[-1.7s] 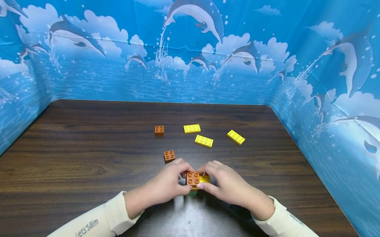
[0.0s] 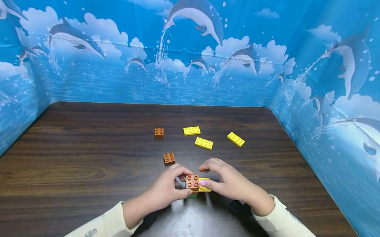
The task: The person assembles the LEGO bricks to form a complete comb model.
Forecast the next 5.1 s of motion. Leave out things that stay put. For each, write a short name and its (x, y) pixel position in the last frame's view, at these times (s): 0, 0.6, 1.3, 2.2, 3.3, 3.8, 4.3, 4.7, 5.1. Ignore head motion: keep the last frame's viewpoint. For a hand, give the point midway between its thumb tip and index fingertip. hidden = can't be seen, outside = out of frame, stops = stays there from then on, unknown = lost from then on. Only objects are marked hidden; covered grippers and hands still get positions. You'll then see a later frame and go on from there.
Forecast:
yellow 2x4 LEGO plate: (204, 144) (204, 144) (204, 144) (202, 143) (203, 142) (203, 147) (204, 156) (206, 167) (204, 173)
right hand: (194, 176) (196, 150) (195, 139) (198, 142) (199, 143) (198, 149) (199, 159) (201, 169) (200, 175)

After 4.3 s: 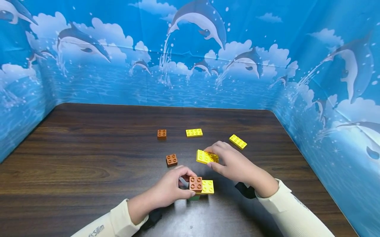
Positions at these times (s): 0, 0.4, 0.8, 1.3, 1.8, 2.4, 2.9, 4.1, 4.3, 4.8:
yellow 2x4 LEGO plate: (207, 157) (209, 168) (207, 174) (204, 180) stops
right hand: (202, 160) (204, 170) (203, 177) (199, 182) stops

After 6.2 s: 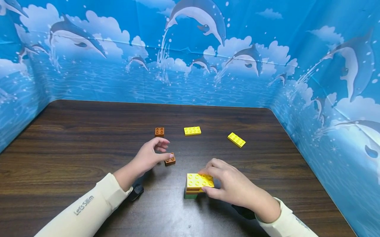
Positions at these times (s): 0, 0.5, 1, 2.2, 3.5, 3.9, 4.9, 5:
brown 2x2 LEGO brick: (170, 159) (170, 159) (170, 159) (169, 159) (173, 156) (179, 160) (189, 173) (189, 174)
left hand: (166, 149) (166, 151) (166, 156) (165, 161) (168, 157) (174, 162) (184, 176) (185, 177)

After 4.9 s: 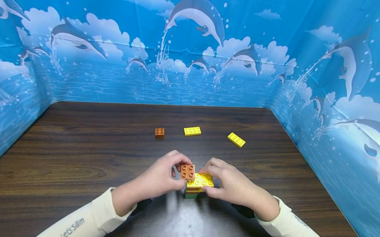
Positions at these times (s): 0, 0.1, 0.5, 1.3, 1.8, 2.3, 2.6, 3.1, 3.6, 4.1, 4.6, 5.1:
left hand: (183, 175) (184, 176) (188, 180) stops
right hand: (196, 182) (196, 182) (196, 182) (196, 181) (193, 179) (194, 179) (194, 179) (195, 180) (195, 180) (194, 179) (195, 179) (201, 163)

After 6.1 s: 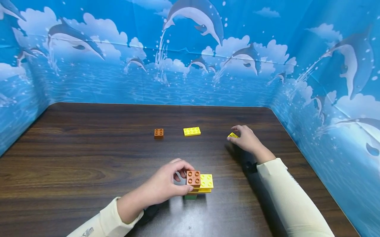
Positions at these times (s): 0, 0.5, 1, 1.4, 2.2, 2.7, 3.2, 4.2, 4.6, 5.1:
yellow 2x4 LEGO plate: (234, 137) (234, 137) (234, 139) (232, 137) (214, 141) (204, 155) (198, 167) (195, 175) (192, 175) (192, 176)
right hand: (226, 134) (233, 137) (232, 140) (231, 137) (214, 143) (205, 159) (199, 170) (197, 177) stops

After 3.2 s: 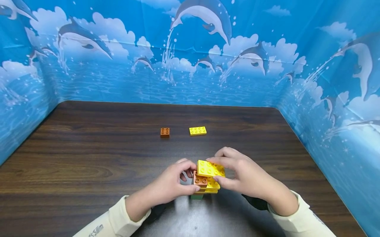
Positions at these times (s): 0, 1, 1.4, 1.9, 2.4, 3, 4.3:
yellow 2x4 LEGO plate: (211, 169) (208, 176) stops
left hand: (194, 181) (195, 181) (195, 181) (195, 177) (195, 177) (195, 178) (182, 156)
right hand: (206, 171) (204, 177) stops

